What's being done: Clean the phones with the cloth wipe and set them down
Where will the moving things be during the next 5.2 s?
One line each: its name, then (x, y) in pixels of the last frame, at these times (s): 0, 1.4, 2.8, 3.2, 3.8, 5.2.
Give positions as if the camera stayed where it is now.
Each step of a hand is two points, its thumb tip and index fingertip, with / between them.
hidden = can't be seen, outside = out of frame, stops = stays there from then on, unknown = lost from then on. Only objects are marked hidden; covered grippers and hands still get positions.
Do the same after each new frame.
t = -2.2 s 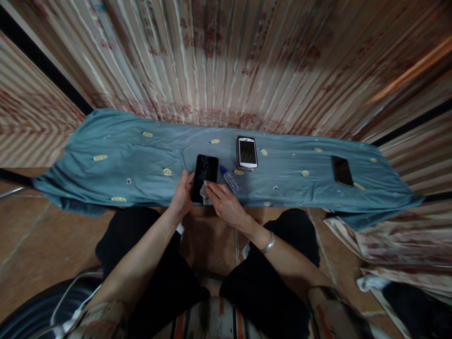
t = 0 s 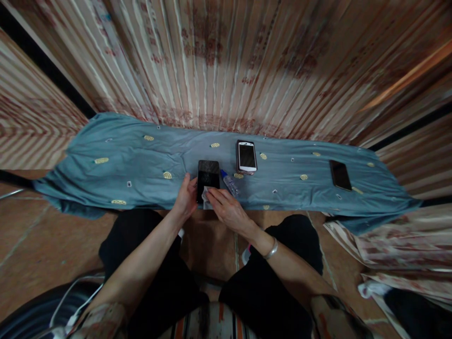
black smartphone with cracked screen: (208, 183) (239, 169) hidden (247, 155) stops
small white cloth wipe: (207, 197) (253, 188) hidden (255, 182) (256, 181) hidden
small clear bottle with blue cap: (230, 184) (230, 184) (230, 184) (230, 184) (230, 184) (209, 178)
left hand: (190, 170)/(208, 175) (233, 167)/(234, 167) unknown
right hand: (213, 203)/(202, 194) (252, 177)/(250, 174) unknown

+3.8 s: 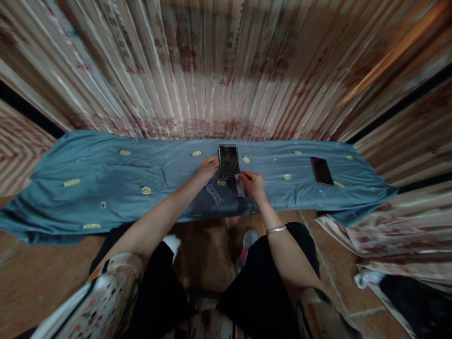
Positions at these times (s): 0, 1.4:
small clear bottle with blue cap: (214, 194) (193, 189)
left hand: (219, 162)/(219, 159) (187, 192)/(191, 182)
right hand: (241, 175)/(238, 172) (191, 188)/(190, 178)

